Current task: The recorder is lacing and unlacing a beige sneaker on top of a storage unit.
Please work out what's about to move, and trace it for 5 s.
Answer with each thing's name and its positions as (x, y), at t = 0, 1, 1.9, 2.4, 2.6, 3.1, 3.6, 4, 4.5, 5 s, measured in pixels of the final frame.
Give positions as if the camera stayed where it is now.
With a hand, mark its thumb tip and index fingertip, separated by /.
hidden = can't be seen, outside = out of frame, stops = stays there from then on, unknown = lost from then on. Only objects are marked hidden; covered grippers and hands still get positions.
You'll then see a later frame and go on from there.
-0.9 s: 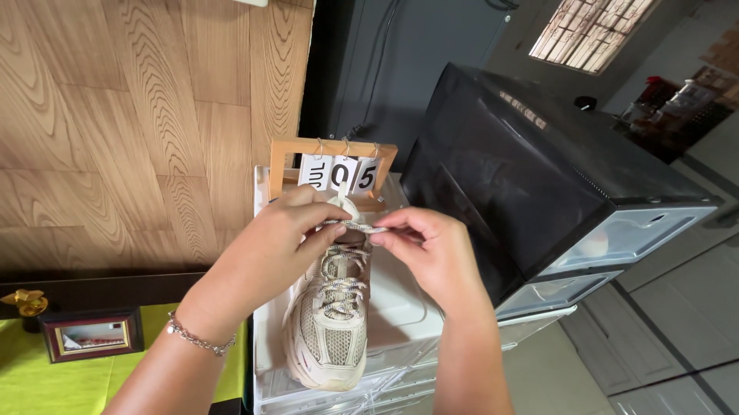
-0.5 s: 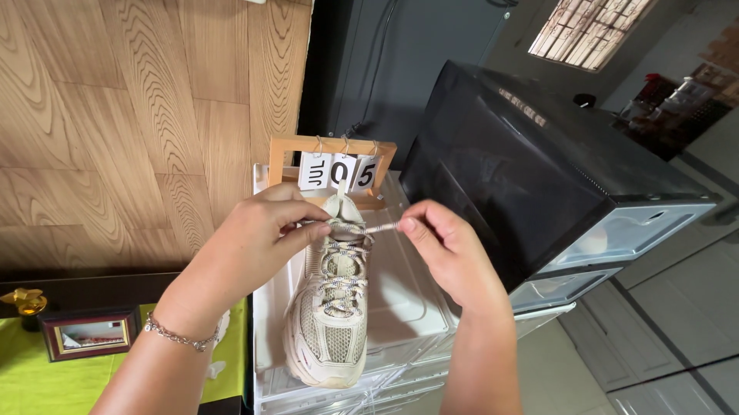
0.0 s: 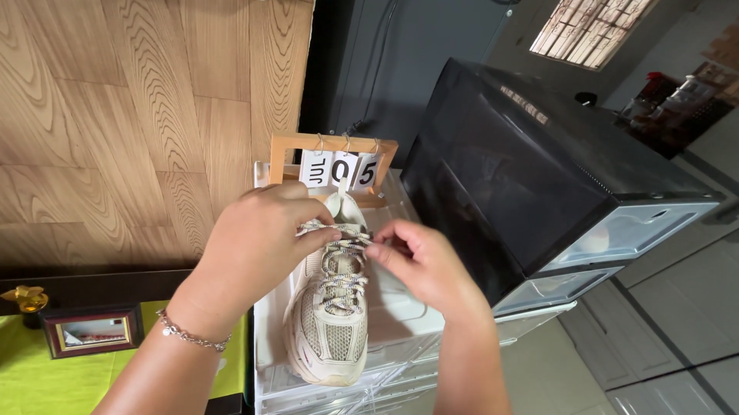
speckled beige shoelace: (352, 239) (351, 236) (345, 236) (330, 216) (334, 216) (353, 235) (358, 233) (358, 236) (354, 237) (351, 238)
left hand: (336, 236)/(321, 226) (282, 236)/(282, 233) (341, 242)/(365, 219) (341, 236)/(355, 190) (343, 230)/(354, 192) (347, 248)/(363, 212) (341, 237)/(363, 211) (350, 245)/(365, 215) (345, 245)/(342, 213) (322, 232)/(309, 207)
right hand: (370, 255)/(375, 251) (390, 220)/(385, 231) (351, 241)/(351, 232) (359, 227)/(359, 220) (358, 229)/(352, 213) (363, 242)/(356, 220) (361, 238)/(362, 224) (360, 248)/(360, 229) (366, 251)/(364, 228) (384, 258)/(382, 231)

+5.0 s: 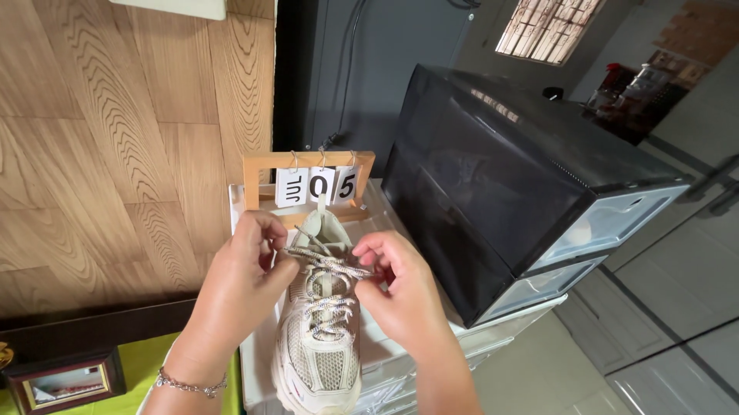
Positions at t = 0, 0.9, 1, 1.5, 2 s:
left hand: (294, 262)/(277, 237) (333, 336)/(307, 261) (338, 353)/(311, 262) outside/(309, 304) outside/(316, 354)
right hand: (361, 284)/(357, 256) (364, 240)/(359, 216) (354, 232)/(345, 211) (325, 240)/(309, 229) (319, 248)/(271, 247)

